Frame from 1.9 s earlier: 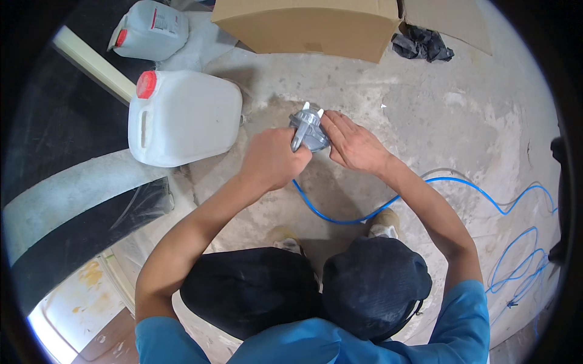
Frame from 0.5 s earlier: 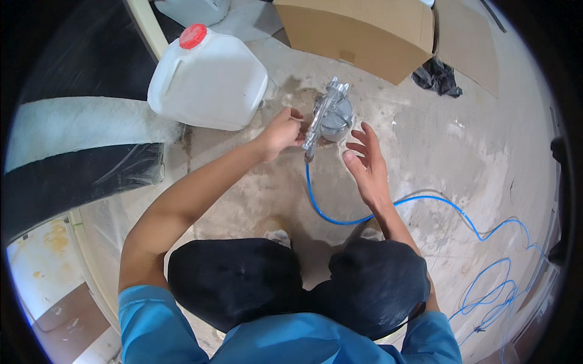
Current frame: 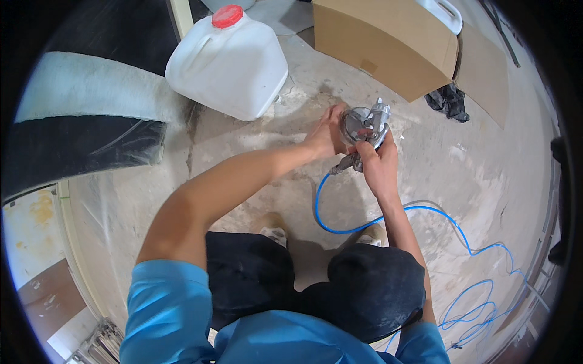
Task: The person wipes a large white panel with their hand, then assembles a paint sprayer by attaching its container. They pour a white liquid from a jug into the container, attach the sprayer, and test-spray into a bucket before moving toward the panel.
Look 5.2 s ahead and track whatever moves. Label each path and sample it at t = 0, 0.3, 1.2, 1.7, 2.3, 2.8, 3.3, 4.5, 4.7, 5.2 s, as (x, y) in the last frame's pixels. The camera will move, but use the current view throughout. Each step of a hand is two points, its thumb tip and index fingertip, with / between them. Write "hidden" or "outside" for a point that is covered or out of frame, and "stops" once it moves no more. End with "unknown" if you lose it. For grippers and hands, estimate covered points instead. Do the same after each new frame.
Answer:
metal spray gun: (372, 130) (371, 131) (411, 135) (463, 184) (482, 197) (481, 202) (484, 202) (495, 213) (503, 217) (481, 204)
metal paint cup: (355, 127) (354, 130) (353, 138) (385, 166) (398, 167) (376, 181) (392, 147) (373, 157) (355, 149) (348, 159)
blue air hose: (355, 229) (355, 231) (366, 224) (370, 225) (377, 226) (383, 226) (363, 234) (374, 228) (387, 222) (377, 216)
left hand: (351, 148)/(339, 105) (353, 152)/(351, 111) (355, 161)/(354, 116) (384, 196)/(396, 138) (391, 201)/(417, 143) (375, 188)/(408, 157) (380, 105)/(406, 126) (364, 129)/(384, 157) (349, 120)/(372, 146) (343, 121)/(357, 143)
right hand: (362, 144)/(363, 130) (363, 153)/(362, 134) (380, 139)/(391, 121) (412, 155)/(410, 137) (432, 168)/(430, 146) (432, 171)/(426, 152) (440, 143)/(447, 131) (453, 161)/(457, 153) (465, 164)/(466, 151) (441, 166)/(444, 156)

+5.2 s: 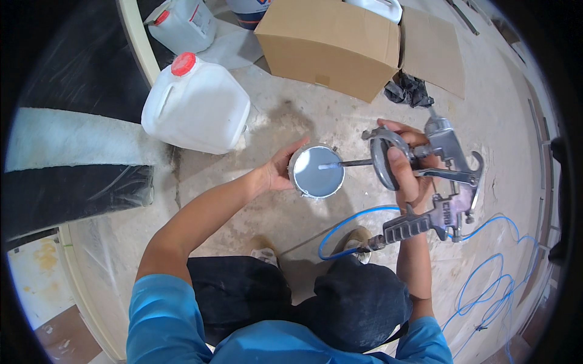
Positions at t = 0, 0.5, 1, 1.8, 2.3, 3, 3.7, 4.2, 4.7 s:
metal spray gun: (445, 177) (380, 151) (366, 147) (396, 154) (439, 163) (446, 130) (481, 165) (441, 103) (435, 103)
metal paint cup: (316, 171) (313, 151) (297, 151) (298, 144) stops
blue air hose: (351, 217) (342, 197) (328, 187) (362, 216) (369, 193) (471, 166) (425, 132) (431, 137) (427, 142)
left hand: (304, 136)/(322, 154) (298, 129)/(312, 142) (275, 131)/(277, 141) (241, 116)/(241, 118) (283, 117)/(281, 118) (289, 137)/(288, 131) (391, 171)/(376, 170) (412, 150)/(401, 164) (407, 149)/(395, 150)
right hand: (391, 152)/(393, 143) (346, 141)/(350, 138) (333, 138)/(336, 135) (363, 136)/(361, 135) (423, 145)/(413, 135) (446, 124)/(440, 126) (476, 152)/(474, 147) (436, 90)/(433, 90) (429, 132)/(428, 130)

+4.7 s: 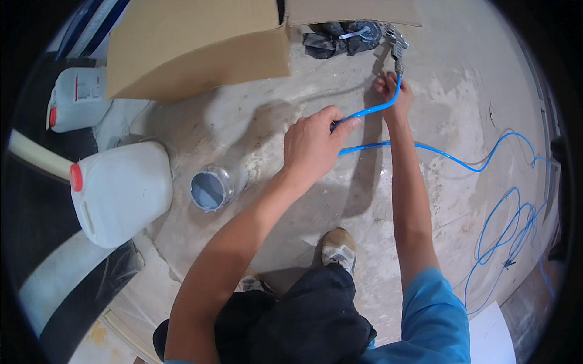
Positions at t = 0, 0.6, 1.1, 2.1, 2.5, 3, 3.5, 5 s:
large white plastic jug: (122, 193) (122, 193) (121, 195) (183, 278) (187, 270) (183, 267) (184, 269) (178, 276)
red screw cap: (77, 177) (77, 177) (77, 177) (190, 245) (195, 242) (193, 249) (194, 263) (297, 181)
blue air hose: (360, 147) (384, 159) (383, 184) stops
left hand: (354, 127)/(338, 133) (165, 183)/(154, 168) (100, 212)/(101, 222) (178, 296)/(167, 287) (176, 289)/(169, 280) (168, 284)/(162, 278) (180, 288)/(174, 275) (182, 292)/(176, 279)
right hand: (389, 76)/(387, 72) (419, 156)/(422, 144) (256, 183)/(250, 163) (183, 278)/(185, 253) (190, 271)/(182, 247) (195, 273)/(180, 251) (209, 281)/(189, 259) (212, 282)/(210, 278)

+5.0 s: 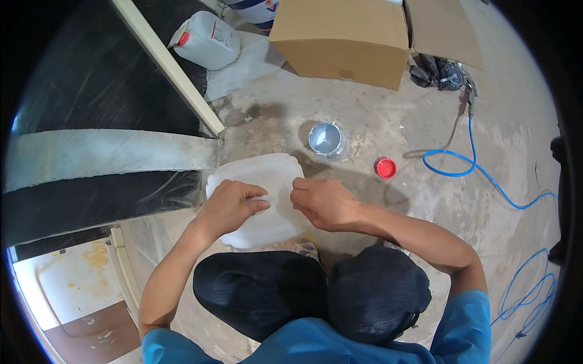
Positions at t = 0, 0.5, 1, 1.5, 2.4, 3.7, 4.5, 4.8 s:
large white plastic jug: (260, 200) (263, 191) (262, 178) (257, 165) (254, 164) (250, 161) (252, 168) (255, 168)
translucent plastic jug plug: hidden (359, 178) (364, 190) (368, 200) stops
left hand: (265, 206)/(262, 196) (268, 191)/(264, 184) (283, 166)/(277, 161) (280, 145)/(269, 145) (289, 138)/(274, 140) (279, 134)/(277, 134) (282, 139)/(273, 133) (285, 144)/(271, 139)
right hand: (300, 207)/(300, 203) (365, 181)/(367, 183) (322, 204)/(321, 167) (298, 184)/(298, 162) (296, 180)/(284, 164) (296, 179)/(276, 165) (294, 181)/(279, 166) (296, 182)/(286, 166)

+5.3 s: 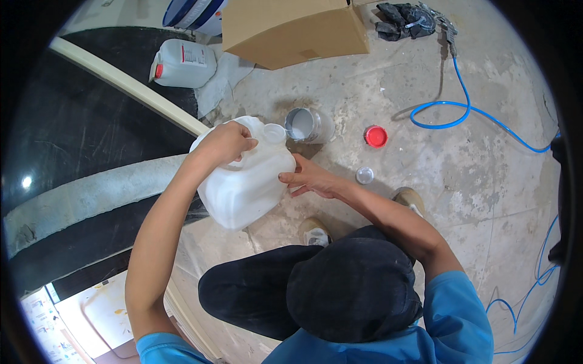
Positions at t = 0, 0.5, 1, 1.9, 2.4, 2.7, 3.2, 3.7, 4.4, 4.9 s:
large white plastic jug: (243, 174) (245, 170) (253, 173) (244, 176) (243, 177) (241, 178) (240, 178) (239, 178) (248, 180) (255, 179)
left hand: (255, 143)/(245, 149) (239, 160)/(239, 162) (240, 163)/(241, 164) (267, 134)/(253, 138) (269, 132)/(256, 138) (268, 134)/(254, 139) (268, 133)/(253, 139) (266, 132)/(252, 136) (233, 171)/(234, 178) (220, 180)/(223, 188)
right hand: (278, 177)/(282, 162) (278, 189)/(286, 154) (321, 191)/(328, 156) (291, 168)/(278, 160) (290, 169)/(274, 163) (289, 170)/(273, 165) (288, 170)/(271, 167) (287, 170)/(270, 166) (290, 194)/(298, 158) (372, 177)/(373, 154)

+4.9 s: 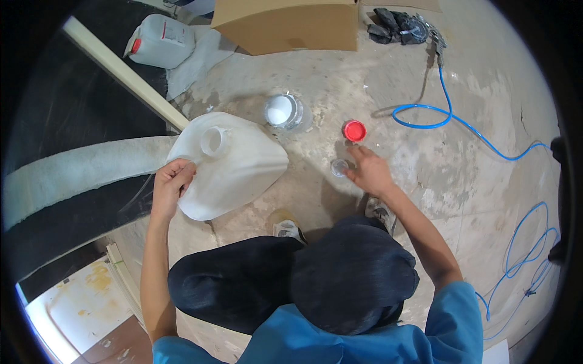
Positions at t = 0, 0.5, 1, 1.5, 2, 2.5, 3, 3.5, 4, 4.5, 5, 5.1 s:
large white plastic jug: (229, 166) (217, 167) stops
red screw cap: (354, 131) (354, 131) (354, 131) (354, 131) (354, 131) (354, 131) (343, 108) (250, 92) (200, 143) stops
translucent plastic jug plug: (340, 167) (333, 154) (189, 144) (185, 142) (195, 142) (193, 144) (193, 144) (193, 144) hidden hidden hidden hidden
left hand: (191, 164)/(194, 173) (191, 169)/(194, 177) (186, 160)/(186, 158) (203, 144)/(195, 129) (207, 152)/(198, 129) (198, 153)/(180, 131) (190, 160)/(175, 145) (205, 163)/(195, 160) (207, 161)/(202, 163) stops
right hand: (348, 170)/(350, 148) (338, 177)/(335, 160) (210, 146)/(200, 126) (217, 150)/(201, 134) (219, 155)/(207, 139) (328, 146)/(330, 125) (346, 123)/(350, 97) (270, 103)/(245, 77) (218, 140)/(197, 135) (215, 155)/(209, 131) stops

